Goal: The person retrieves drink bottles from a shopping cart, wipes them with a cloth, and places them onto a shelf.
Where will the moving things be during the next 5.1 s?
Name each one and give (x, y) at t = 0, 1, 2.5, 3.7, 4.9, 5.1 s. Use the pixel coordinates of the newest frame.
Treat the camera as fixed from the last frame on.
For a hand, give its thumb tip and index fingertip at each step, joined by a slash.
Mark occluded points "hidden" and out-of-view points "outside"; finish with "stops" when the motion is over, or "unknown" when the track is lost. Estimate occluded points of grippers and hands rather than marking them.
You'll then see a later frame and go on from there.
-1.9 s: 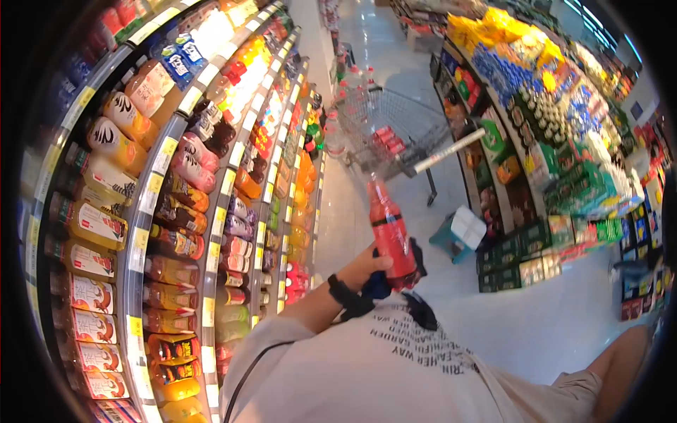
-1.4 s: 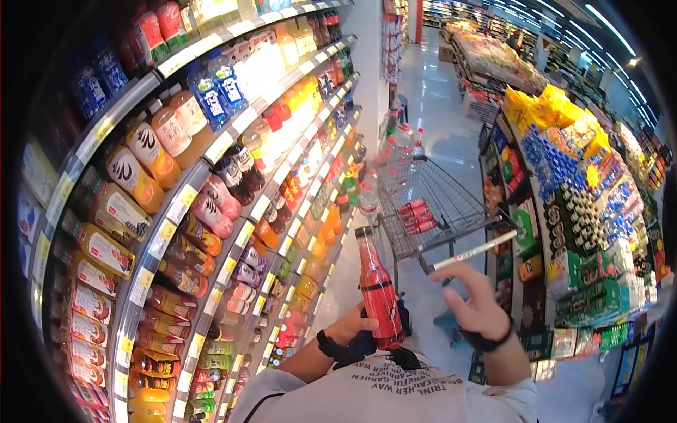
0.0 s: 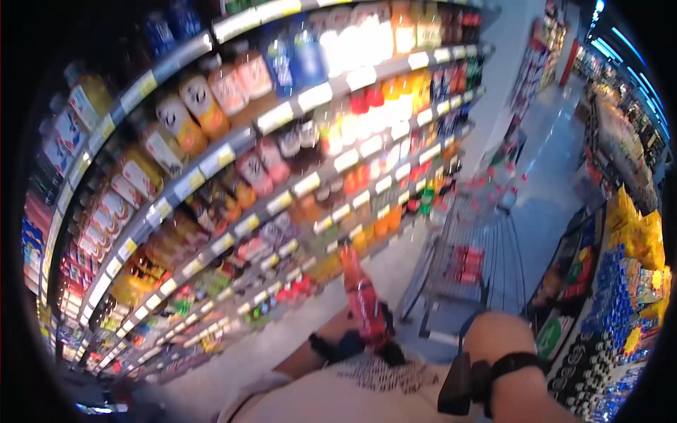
red Sting drink bottle: (363, 298) (254, 257) (402, 322) (197, 314) (329, 309) (362, 304)
dark blue cloth: (354, 341) (240, 298) (345, 302) (159, 331) (287, 328) (334, 297)
left hand: (360, 322)/(381, 303) (246, 283)/(271, 263) (311, 306)/(331, 275) (175, 358)/(151, 324) (295, 368)/(280, 322) (352, 341)/(336, 272)

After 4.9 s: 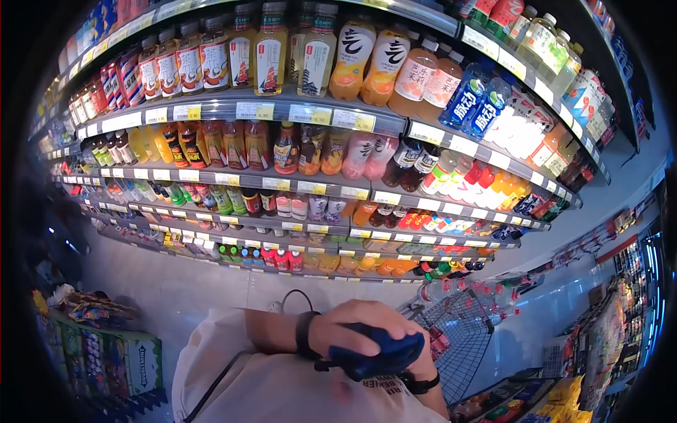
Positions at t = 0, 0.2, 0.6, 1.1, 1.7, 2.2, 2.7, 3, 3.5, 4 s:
red Sting drink bottle: (382, 339) (409, 350) (348, 258) (284, 226) (360, 251) (383, 307) (299, 288) (245, 267) (244, 239) (303, 251)
dark blue cloth: (378, 352) (407, 337) (326, 273) (255, 252) (311, 262) (347, 310) (280, 304) (237, 287) (223, 248) (278, 254)
left hand: (352, 387)/(382, 347) (391, 378)/(428, 320) (338, 298)/(349, 250) (255, 207)/(300, 231) (310, 213)/(354, 242) (355, 276)/(378, 280) (262, 273)/(289, 267) (216, 261)/(238, 251) (211, 216)/(236, 207) (277, 219)/(304, 224)
right hand: (400, 364)/(393, 326) (420, 351)/(411, 319) (357, 283)/(369, 260) (291, 237)/(302, 206) (341, 259)/(391, 238) (368, 332)/(411, 274) (529, 395)/(516, 275) unknown

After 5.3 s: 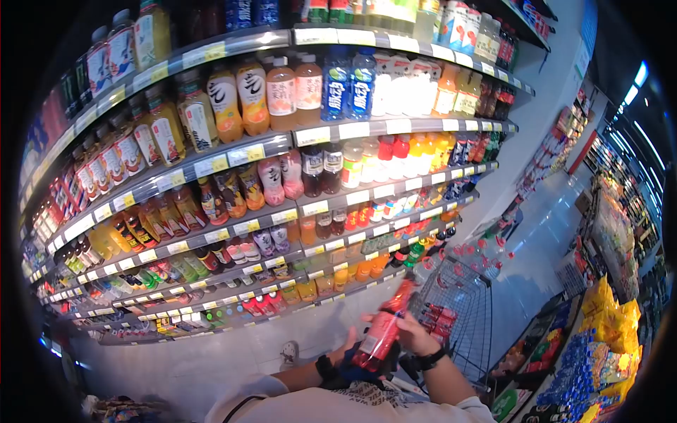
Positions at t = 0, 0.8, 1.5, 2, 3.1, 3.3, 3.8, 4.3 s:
red Sting drink bottle: (385, 326) (205, 275) (113, 178) (176, 9) (181, 20) (176, 24) (187, 16) (182, 15)
dark blue cloth: (365, 363) (200, 317) (160, 230) (179, 222) (174, 253) (180, 252) (170, 258) (172, 261)
left hand: (341, 323)/(395, 341) (199, 293)/(215, 267) (157, 247)/(174, 208) (177, 232)/(180, 209) (175, 255)/(169, 240) (180, 255)/(176, 240) (169, 258)/(166, 244) (170, 262)/(169, 249)
right hand: (399, 321)/(379, 308) (181, 242)/(183, 206) (111, 144)/(128, 133) outside (170, 10)/(182, 2) (180, 44)/(185, 38) (188, 48)/(196, 47) (178, 51)/(188, 43)

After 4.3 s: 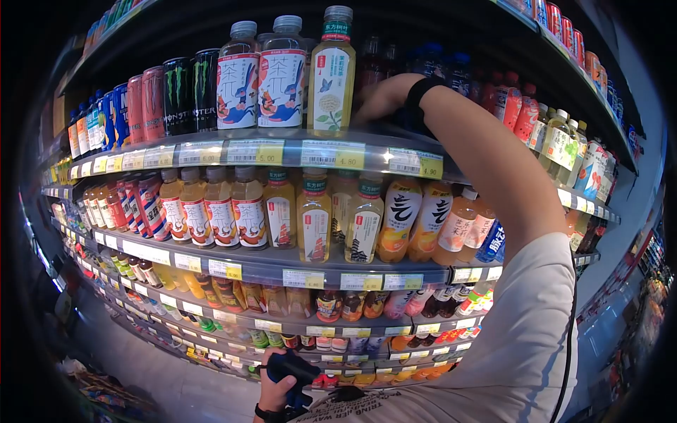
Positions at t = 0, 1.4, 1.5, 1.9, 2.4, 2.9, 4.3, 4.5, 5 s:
dark blue cloth: (291, 373) hidden hidden hidden hidden hidden outside outside outside
left hand: (294, 380)/(284, 353) (346, 382)/(354, 380) (373, 397)/(379, 395) outside outside outside outside outside outside
right hand: (360, 125)/(364, 115) (524, 368)/(523, 366) (535, 391)/(535, 391) outside outside outside outside outside outside

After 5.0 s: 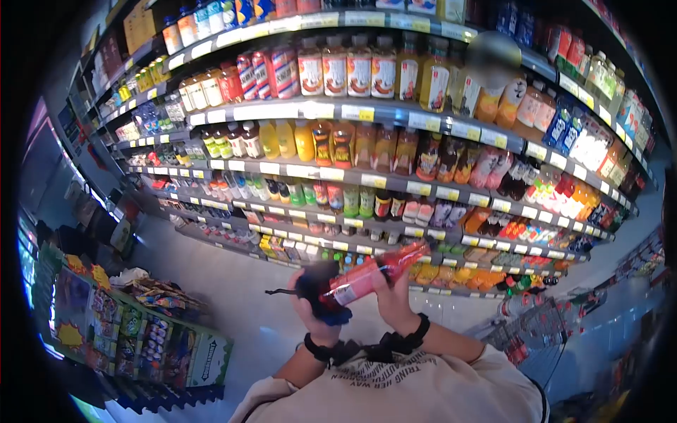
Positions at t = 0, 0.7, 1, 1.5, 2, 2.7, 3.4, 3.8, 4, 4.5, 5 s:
red Sting drink bottle: (372, 275) (464, 283) (506, 282) (518, 247) (488, 233) (481, 238) (524, 336) (526, 364) (531, 360) (523, 378) (530, 321)
dark blue cloth: (322, 291) (439, 298) (490, 297) (514, 252) (472, 209) (484, 228) (547, 337) (535, 375) (525, 378) (540, 359) (547, 334)
left hand: (298, 302)/(307, 270) (421, 262)/(456, 268) (487, 253)/(503, 266) (495, 221)/(524, 240) (439, 180)/(476, 183) (456, 199)/(489, 208) (532, 334)/(546, 323) (531, 362)/(538, 363) (530, 360)/(535, 364) (532, 345)/(549, 338) (534, 326)/(546, 320)
right hand: (374, 275)/(382, 254) (467, 277)/(472, 240) (510, 280)/(518, 248) (510, 282)/(533, 252) (515, 256)/(500, 253) (471, 271)/(493, 264) (529, 361)/(510, 349) (529, 384)/(529, 375) (517, 392)/(530, 381) (527, 406)/(504, 395) (536, 349)/(511, 341)

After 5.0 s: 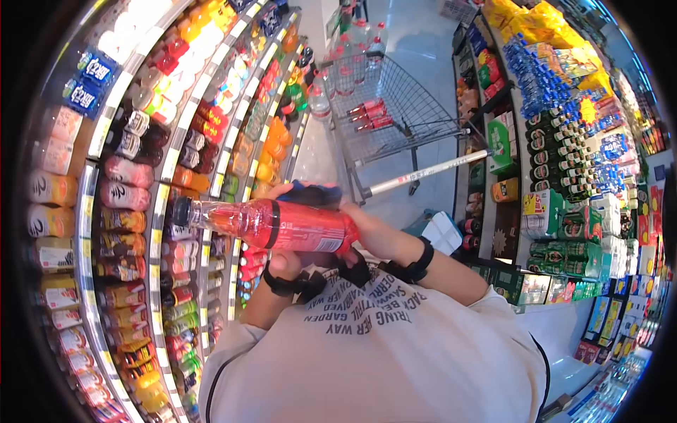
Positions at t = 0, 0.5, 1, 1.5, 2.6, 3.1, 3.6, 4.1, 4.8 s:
red Sting drink bottle: (280, 224) (318, 198) (393, 201) (274, 239) (438, 276) (502, 392) outside (452, 385) (222, 226)
dark blue cloth: (311, 199) (310, 181) (395, 193) (305, 250) (394, 238) (483, 360) (516, 395) (440, 356) (221, 264)
left hand: (271, 273)/(291, 180) (253, 213)/(289, 147) (354, 210)/(366, 152) (262, 290)/(280, 214) (389, 189)/(430, 216) (410, 375)/(497, 349) (543, 369)/(546, 392) (486, 338)/(474, 361) (199, 218)/(234, 207)
right hand: (342, 193)/(313, 237) (352, 245)/(364, 204) (447, 195)/(406, 222) (330, 225)/(345, 234) (395, 274)/(435, 259) (495, 394)/(510, 379) outside (430, 405)/(463, 391) (195, 248)/(206, 214)

